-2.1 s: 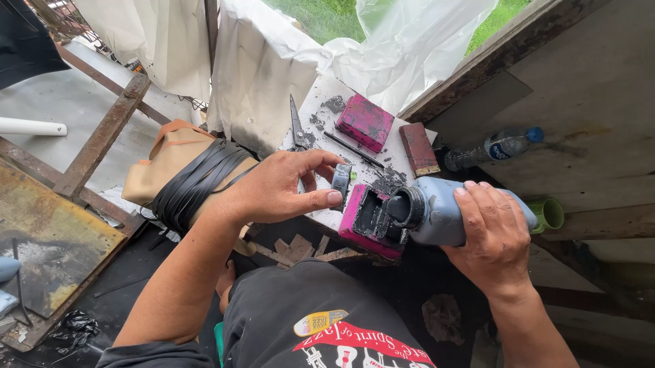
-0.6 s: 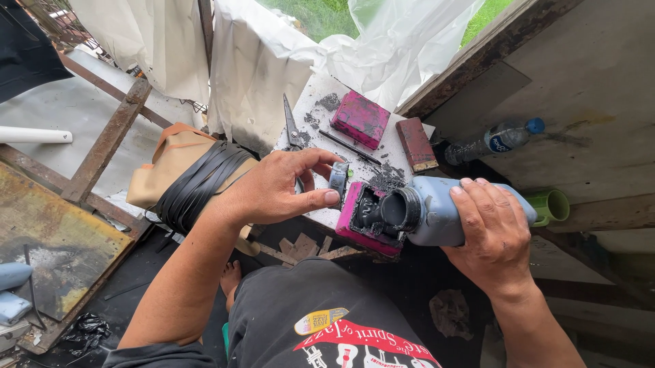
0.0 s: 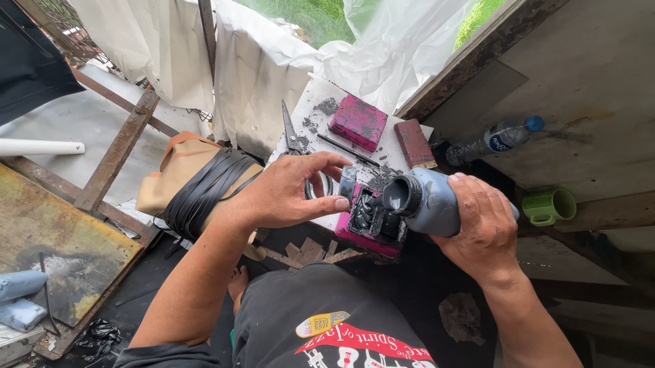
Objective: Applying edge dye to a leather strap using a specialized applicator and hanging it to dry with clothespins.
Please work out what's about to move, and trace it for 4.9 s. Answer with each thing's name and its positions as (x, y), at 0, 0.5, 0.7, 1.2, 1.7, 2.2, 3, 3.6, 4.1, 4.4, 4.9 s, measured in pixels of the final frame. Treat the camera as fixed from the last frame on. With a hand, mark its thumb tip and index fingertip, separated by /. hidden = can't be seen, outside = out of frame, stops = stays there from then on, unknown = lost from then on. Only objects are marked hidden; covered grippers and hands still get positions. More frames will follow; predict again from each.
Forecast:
blue-grey dye bottle: (438, 203) (432, 208) (433, 211) (435, 221) (433, 223) (435, 222) (434, 224) (437, 229) (461, 245) (475, 254) (490, 275)
grey bottle cap: (347, 185) (365, 185) (367, 186) (369, 188) (369, 191) (375, 195) (381, 194) (419, 202) (456, 222) (480, 231) (534, 254)
left hand: (352, 205)/(350, 166) (368, 208)/(366, 161) (369, 207)/(367, 160) (372, 211)/(370, 161) (372, 214)/(370, 163) (380, 221)/(377, 167) (386, 221)/(383, 168) (420, 223)/(421, 173) (465, 253)/(465, 196) (500, 265)/(477, 209) (562, 300)/(542, 229)
right hand: (422, 217)/(449, 179) (414, 242)/(452, 180) (413, 248)/(450, 181) (415, 251)/(450, 181) (414, 251)/(446, 183) (415, 252)/(445, 183) (415, 254)/(448, 184) (414, 269)/(451, 196) (430, 278)/(485, 215) (441, 278)/(507, 229) (464, 296)/(506, 238)

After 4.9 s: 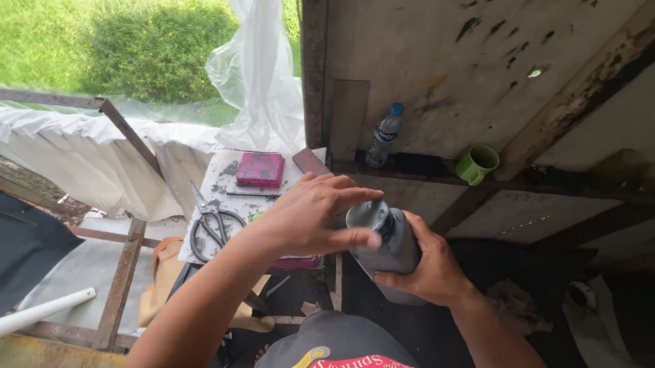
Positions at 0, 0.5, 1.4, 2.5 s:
blue-grey dye bottle: (391, 250) (404, 252) (408, 263) (433, 278)
grey bottle cap: (367, 218) (391, 223) (396, 241) (426, 257)
left hand: (378, 244)/(384, 194) (386, 242)/(417, 206) (407, 265)/(408, 215) (417, 279)/(441, 245)
right hand: (376, 279)/(392, 214) (390, 274)/(409, 215) (391, 293)/(410, 231) (417, 305)/(433, 244)

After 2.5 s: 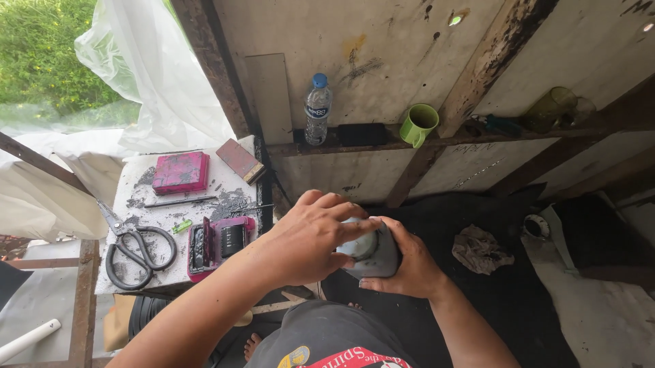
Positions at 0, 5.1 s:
blue-grey dye bottle: (376, 256) (498, 92)
grey bottle cap: (357, 241) (511, 82)
right hand: (363, 285)/(372, 221) (462, 136)/(496, 119)

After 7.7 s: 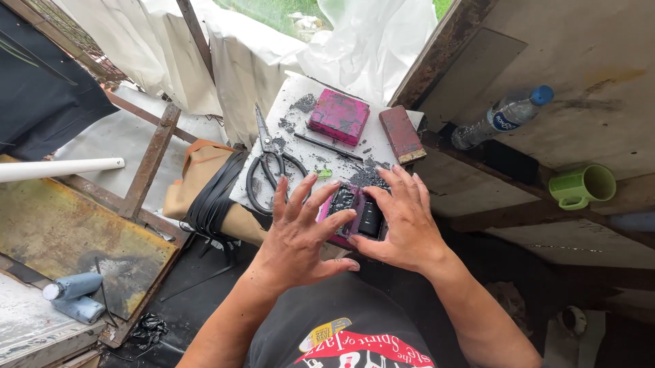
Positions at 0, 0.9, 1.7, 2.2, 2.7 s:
left hand: (357, 267)/(354, 214) (335, 263)/(312, 213) (282, 282)/(280, 280) (287, 299)/(279, 297) (247, 239)/(244, 251)
right hand: (354, 243)/(365, 193) (407, 229)/(421, 188) (375, 321)/(378, 323) unknown

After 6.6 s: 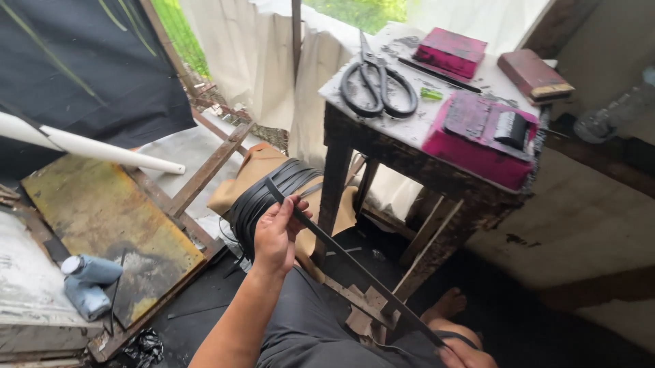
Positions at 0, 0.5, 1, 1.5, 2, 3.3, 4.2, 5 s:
black leather strap: (353, 263) (352, 258) (342, 256) (440, 253) (440, 206) (455, 0) (442, 7) (393, 38)
left hand: (288, 200)/(299, 198) (275, 194)/(286, 189) (334, 216)/(349, 202) (435, 259)/(450, 234) (341, 201)/(349, 197) (386, 10)/(386, 3) (357, 1)/outside (312, 11)/outside

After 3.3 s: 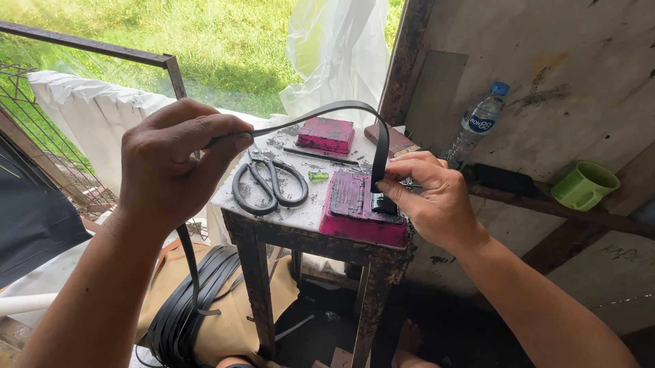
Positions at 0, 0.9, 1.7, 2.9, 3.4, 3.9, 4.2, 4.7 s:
black leather strap: (307, 113) (300, 118) (269, 145) (321, 180) (348, 185) (398, 192) (422, 197) (441, 205)
left hand: (250, 135)/(248, 130) (224, 130)/(224, 125) (186, 138)/(181, 126) (279, 171)/(287, 167) (310, 177)/(308, 178) (358, 186)/(353, 194) (384, 191)/(379, 192) (407, 192)/(395, 198)
right hand: (380, 188)/(382, 173) (386, 191)/(383, 172) (379, 191)/(364, 177) (388, 191)/(376, 188) (414, 197)/(403, 193) (462, 207)/(452, 200) (489, 213)/(481, 206) (492, 208)/(482, 192)

